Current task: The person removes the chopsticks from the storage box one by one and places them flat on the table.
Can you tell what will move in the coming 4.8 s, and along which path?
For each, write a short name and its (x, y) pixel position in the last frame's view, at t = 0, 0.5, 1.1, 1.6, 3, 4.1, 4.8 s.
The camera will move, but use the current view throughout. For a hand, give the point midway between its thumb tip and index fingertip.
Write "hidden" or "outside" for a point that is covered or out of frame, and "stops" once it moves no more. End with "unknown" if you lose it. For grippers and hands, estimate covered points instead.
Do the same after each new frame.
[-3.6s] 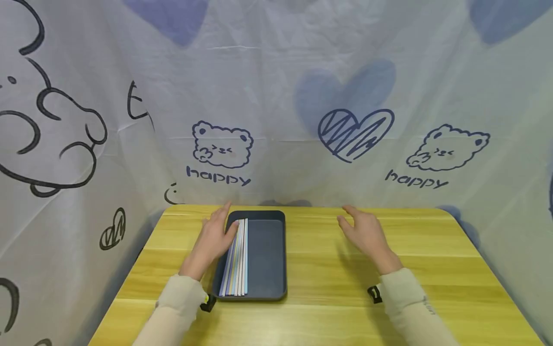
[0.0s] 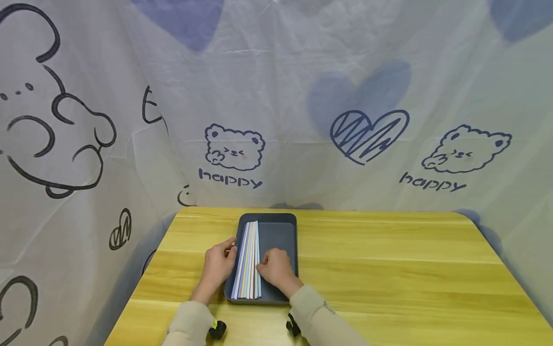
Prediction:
light blue chopstick: (258, 259) (260, 258) (264, 259) (270, 251) (312, 252) (315, 258) (315, 257)
right hand: (259, 263) (261, 263) (262, 264) (269, 256) (309, 254) (311, 261) (307, 252)

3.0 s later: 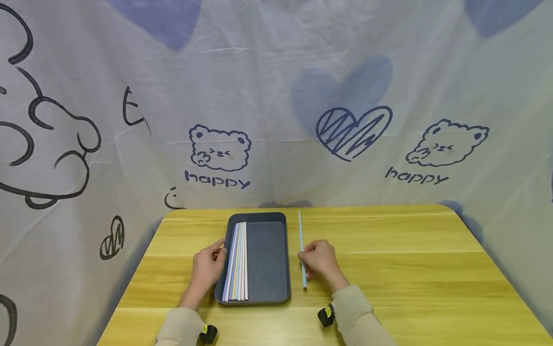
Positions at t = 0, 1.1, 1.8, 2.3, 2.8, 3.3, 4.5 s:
right hand: (299, 252) (302, 259) (297, 251) (284, 242) (262, 246) (251, 256) (246, 264)

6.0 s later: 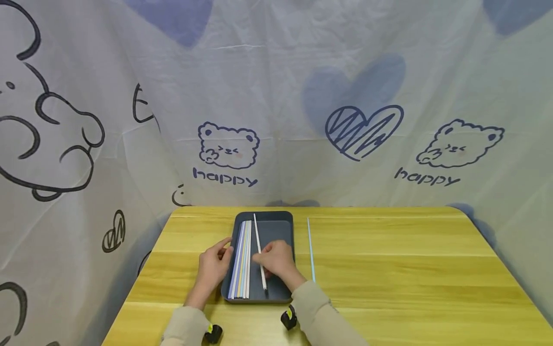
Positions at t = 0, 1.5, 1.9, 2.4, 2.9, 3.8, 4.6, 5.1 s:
pale pink chopstick: (259, 252) (292, 239) (305, 241) (317, 245) (321, 248) (326, 253) stops
right hand: (258, 254) (290, 243) (303, 244) (314, 247) (319, 250) (321, 254) (315, 250) (295, 243)

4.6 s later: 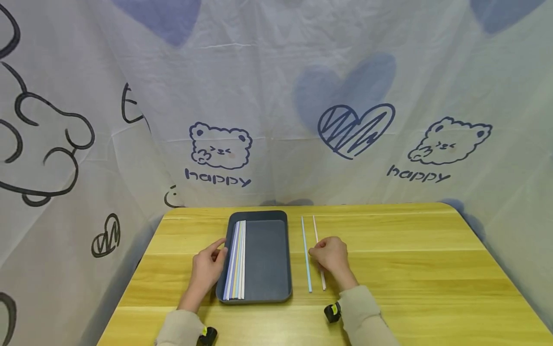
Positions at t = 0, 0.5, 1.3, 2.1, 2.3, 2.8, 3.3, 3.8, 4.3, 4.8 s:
pale pink chopstick: (245, 259) (245, 259) (245, 259) (245, 259) (245, 259) (244, 258) (246, 259) (247, 255) (253, 253) (259, 243)
right hand: (309, 249) (290, 242) (257, 248) (247, 262) (246, 263) (246, 266) (247, 268) (249, 267) (250, 261) (258, 252)

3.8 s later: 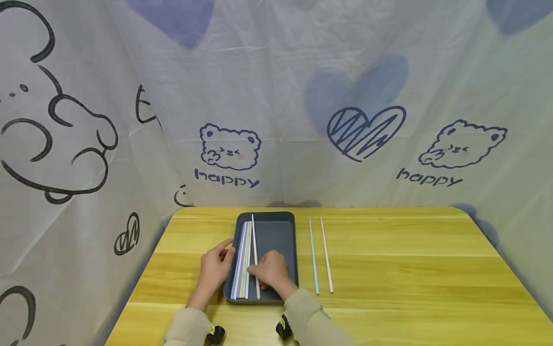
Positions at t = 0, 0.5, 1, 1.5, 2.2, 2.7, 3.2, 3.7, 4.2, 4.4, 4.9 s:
pale pink chopstick: (255, 256) (260, 254) (267, 244) (283, 236) (300, 233) (311, 232) (323, 236) (330, 241) (336, 246) (338, 249) (339, 251)
right hand: (256, 267) (257, 261) (265, 253) (280, 244) (295, 239) (305, 237) (319, 239) (327, 245) (334, 249) (336, 251) (337, 253)

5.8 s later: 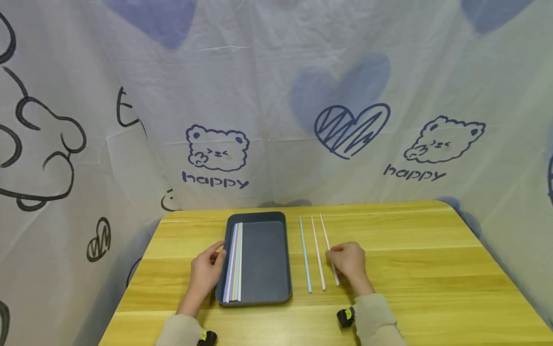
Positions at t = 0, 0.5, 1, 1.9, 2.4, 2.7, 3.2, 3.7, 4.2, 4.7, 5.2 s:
right hand: (325, 249) (307, 245) (290, 243) (261, 252) (249, 261) (244, 263) (244, 265) (242, 268) (243, 269) (245, 270) (249, 265)

